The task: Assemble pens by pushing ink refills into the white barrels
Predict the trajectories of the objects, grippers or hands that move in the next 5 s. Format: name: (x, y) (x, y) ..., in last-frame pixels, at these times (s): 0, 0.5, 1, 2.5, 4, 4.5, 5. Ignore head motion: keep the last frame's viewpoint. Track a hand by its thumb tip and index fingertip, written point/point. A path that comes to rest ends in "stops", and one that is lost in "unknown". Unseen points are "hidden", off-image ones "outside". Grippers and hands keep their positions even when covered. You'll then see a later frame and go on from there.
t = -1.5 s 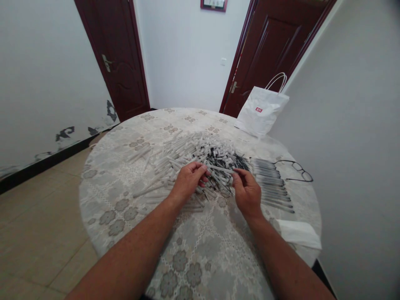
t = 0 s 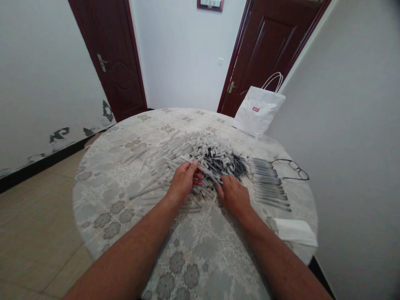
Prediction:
white pen barrel: (196, 166) (195, 167) (199, 168) (196, 162) (208, 172) (200, 166) (196, 163)
left hand: (199, 162)/(200, 168) (199, 162)/(201, 167) (203, 164)/(206, 170) (196, 159)/(198, 162) (209, 169)/(211, 172) (199, 162)/(200, 166) (197, 161)/(195, 165)
right hand: (220, 184)/(222, 183) (235, 179)/(233, 176) (235, 175)/(233, 175) (234, 171)/(232, 173) (223, 184)/(220, 182) (223, 181)/(220, 180) (213, 190)/(215, 190)

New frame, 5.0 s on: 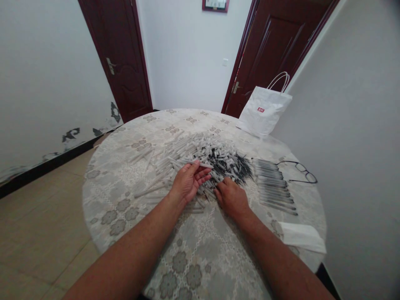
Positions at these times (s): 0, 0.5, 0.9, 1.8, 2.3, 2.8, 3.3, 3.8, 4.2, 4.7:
white pen barrel: (200, 163) (202, 165) (201, 165) (203, 166) (208, 169) (209, 171) (211, 172) stops
left hand: (200, 161)/(199, 165) (202, 163)/(201, 167) (202, 163)/(202, 167) (202, 163)/(202, 167) (211, 168)/(209, 169) (213, 170)/(210, 170) (215, 171)/(212, 171) stops
right hand: (216, 190)/(219, 191) (219, 189)/(219, 188) (220, 188)/(217, 186) (222, 184)/(220, 181) (227, 179)/(227, 177) (226, 180)/(226, 178) (225, 182)/(225, 178) (231, 178)/(224, 186) (227, 182)/(224, 187) (227, 182)/(225, 182)

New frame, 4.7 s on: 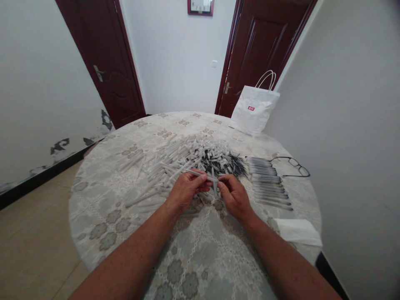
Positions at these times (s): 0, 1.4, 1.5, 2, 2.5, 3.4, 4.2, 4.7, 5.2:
white pen barrel: (205, 176) (205, 176) (205, 176) (206, 177) (206, 178) (223, 170) (239, 160) (237, 163) (222, 175)
left hand: (208, 176)/(206, 176) (208, 175)/(206, 176) (208, 175)/(206, 176) (209, 176)/(207, 177) (209, 176)/(207, 178) (218, 197)/(223, 195) (224, 200)/(223, 201) (213, 183)/(211, 180) (204, 180)/(201, 172)
right hand: (220, 183)/(218, 184) (219, 186)/(219, 184) (220, 186)/(218, 186) (219, 185)/(218, 187) (219, 186)/(219, 189) (233, 175)/(233, 175) (252, 167)/(249, 167) (252, 170)/(248, 169) (241, 177)/(238, 176)

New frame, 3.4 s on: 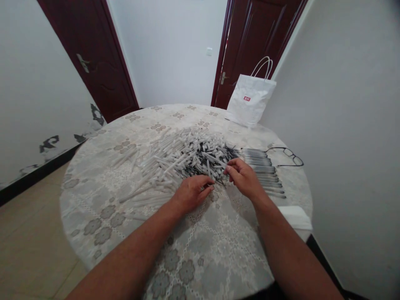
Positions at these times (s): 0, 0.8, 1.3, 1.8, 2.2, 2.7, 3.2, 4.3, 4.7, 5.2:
white pen barrel: (217, 162) (233, 151) (231, 155) (216, 168) (215, 169) (212, 169) (199, 170) (202, 172) (208, 176) (258, 171)
left hand: (212, 189)/(218, 187) (219, 192)/(219, 192) (207, 176)/(206, 172) (198, 173)/(195, 165) (199, 173)/(197, 167) (198, 170)/(195, 166) (186, 162)/(186, 161) (190, 163)/(192, 163) (205, 174)/(205, 173) (207, 179)/(208, 179)
right hand: (227, 167)/(227, 166) (246, 158)/(243, 158) (246, 160)/(242, 160) (235, 168)/(232, 168) (235, 168)/(231, 168) (230, 171)/(226, 170) (214, 184)/(209, 177) (214, 178)/(213, 184) (214, 183)/(211, 180) (265, 174)/(262, 173)

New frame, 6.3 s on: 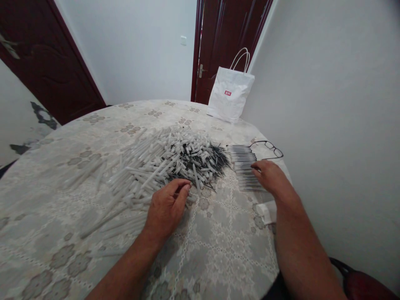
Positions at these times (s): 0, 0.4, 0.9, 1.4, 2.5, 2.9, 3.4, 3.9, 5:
left hand: (188, 187)/(191, 186) (190, 189)/(193, 187) (187, 187)/(190, 185) (188, 189)/(192, 187) (197, 200)/(198, 196) (192, 191)/(194, 187) (187, 186)/(186, 176) (182, 180)/(181, 180) (183, 178)/(183, 181)
right hand: (254, 170)/(252, 168) (214, 186)/(213, 184) (202, 190)/(199, 183) (203, 191)/(203, 187) (198, 197)/(206, 203) (202, 192)/(199, 193) (197, 199)/(195, 193) (204, 192)/(201, 188) (204, 192)/(200, 187)

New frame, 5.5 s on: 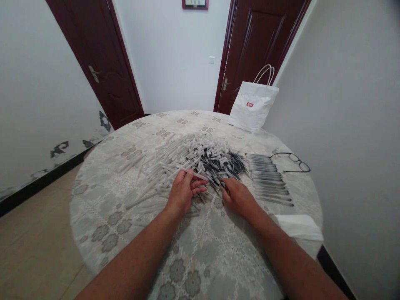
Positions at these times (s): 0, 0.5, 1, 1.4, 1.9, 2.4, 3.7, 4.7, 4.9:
white pen barrel: (196, 174) (199, 175) (201, 176) (197, 174) (202, 177) (190, 170) (185, 169) stops
black ink refill: (224, 184) (225, 182) (234, 187) (229, 175) (219, 182) hidden hidden hidden hidden
left hand: (194, 170)/(194, 174) (201, 173)/(198, 175) (204, 174)/(201, 176) (198, 171)/(195, 175) (206, 176)/(202, 176) (188, 167)/(187, 172) (185, 165)/(183, 170) stops
right hand: (224, 190)/(219, 182) (227, 183)/(227, 179) (223, 188)/(221, 185) (233, 180)/(229, 175) (220, 185)/(217, 170) (217, 181)/(214, 180) (205, 197)/(203, 190) (210, 189)/(208, 189) (207, 189)/(206, 187)

